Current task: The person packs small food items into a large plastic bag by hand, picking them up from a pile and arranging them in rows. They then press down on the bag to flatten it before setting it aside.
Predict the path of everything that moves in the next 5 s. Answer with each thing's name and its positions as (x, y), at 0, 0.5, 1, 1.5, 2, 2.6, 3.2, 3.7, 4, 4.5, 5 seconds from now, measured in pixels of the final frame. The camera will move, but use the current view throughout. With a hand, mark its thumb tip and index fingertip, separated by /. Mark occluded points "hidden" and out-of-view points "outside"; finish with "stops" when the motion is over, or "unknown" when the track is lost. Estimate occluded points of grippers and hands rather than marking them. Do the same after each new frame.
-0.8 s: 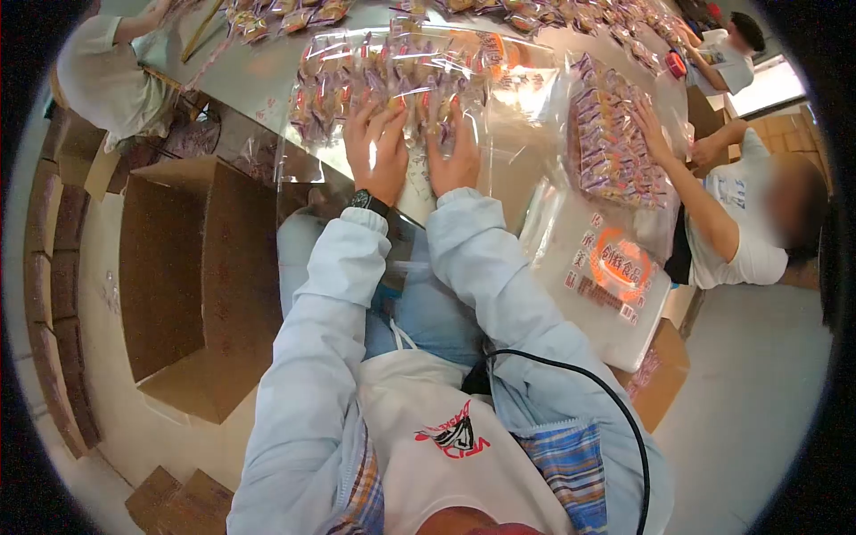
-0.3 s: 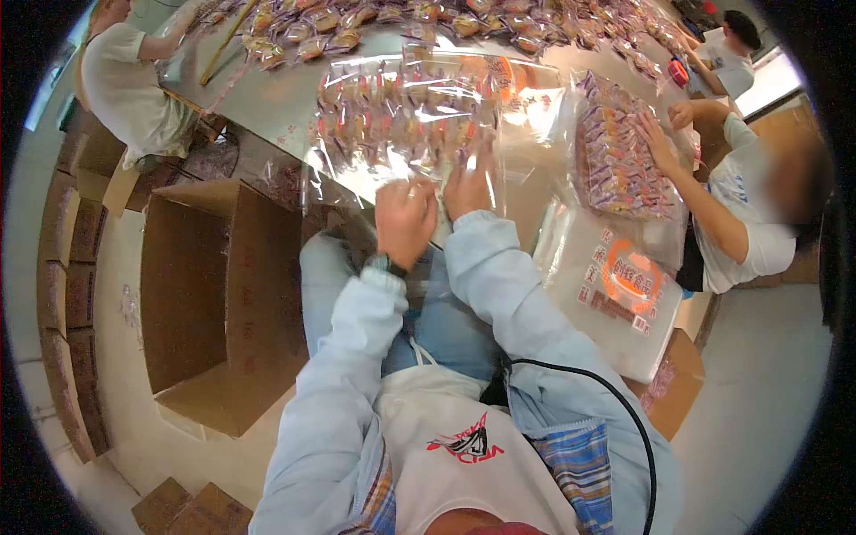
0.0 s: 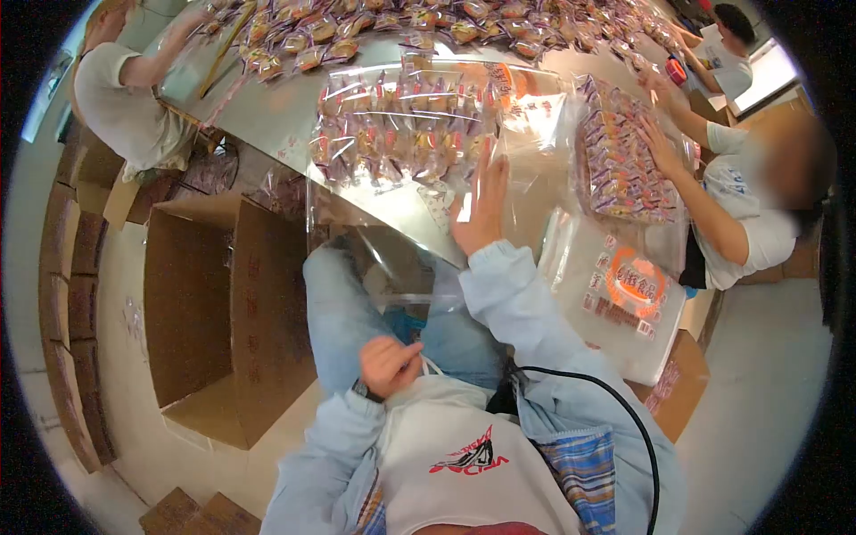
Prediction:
handful of purple-wrapped pastries: hidden hidden (423, 45) (413, 43) (533, 85) (533, 202) (524, 213) (518, 214) stops
left hand: (415, 352)/(418, 348) (353, 304)/(329, 277) (352, 290)/(335, 266) (345, 283)/(333, 263) (322, 285)/(318, 277) (421, 253)/(414, 226) (454, 181)/(462, 155) (428, 164)/(433, 144) (422, 161)/(428, 138) (444, 165)/(452, 138) (463, 170)/(488, 144)
right hand: (462, 198)/(486, 154) (494, 167)/(492, 139) (409, 58)/(423, 32) (400, 53)/(413, 26) (507, 91)/(539, 64) (554, 187)/(563, 183) (536, 201)/(549, 196) (528, 202)/(545, 195) stops

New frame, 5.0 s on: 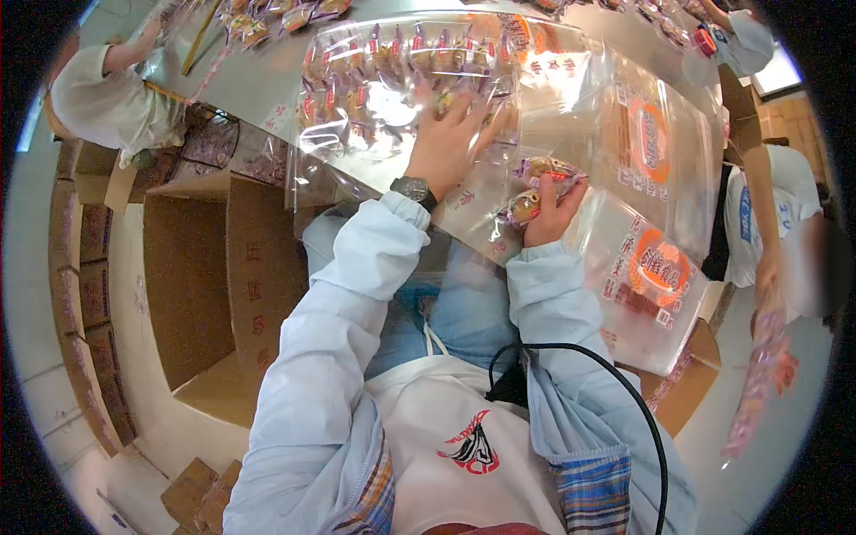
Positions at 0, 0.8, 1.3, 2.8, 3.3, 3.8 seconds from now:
handful of purple-wrapped pastries: (536, 187) (541, 254) (449, 236) (467, 172) (469, 189) (453, 203)
left hand: (475, 138)/(504, 109) (475, 130)/(471, 100) (476, 132)/(468, 103) (462, 162)/(479, 127) (478, 160)/(487, 128) (473, 158)/(479, 125)
right hand: (545, 175)/(563, 166) (560, 264)/(540, 191) (459, 217)/(472, 188) (470, 157)/(496, 134) (442, 199)/(506, 173) (445, 237)/(466, 195)

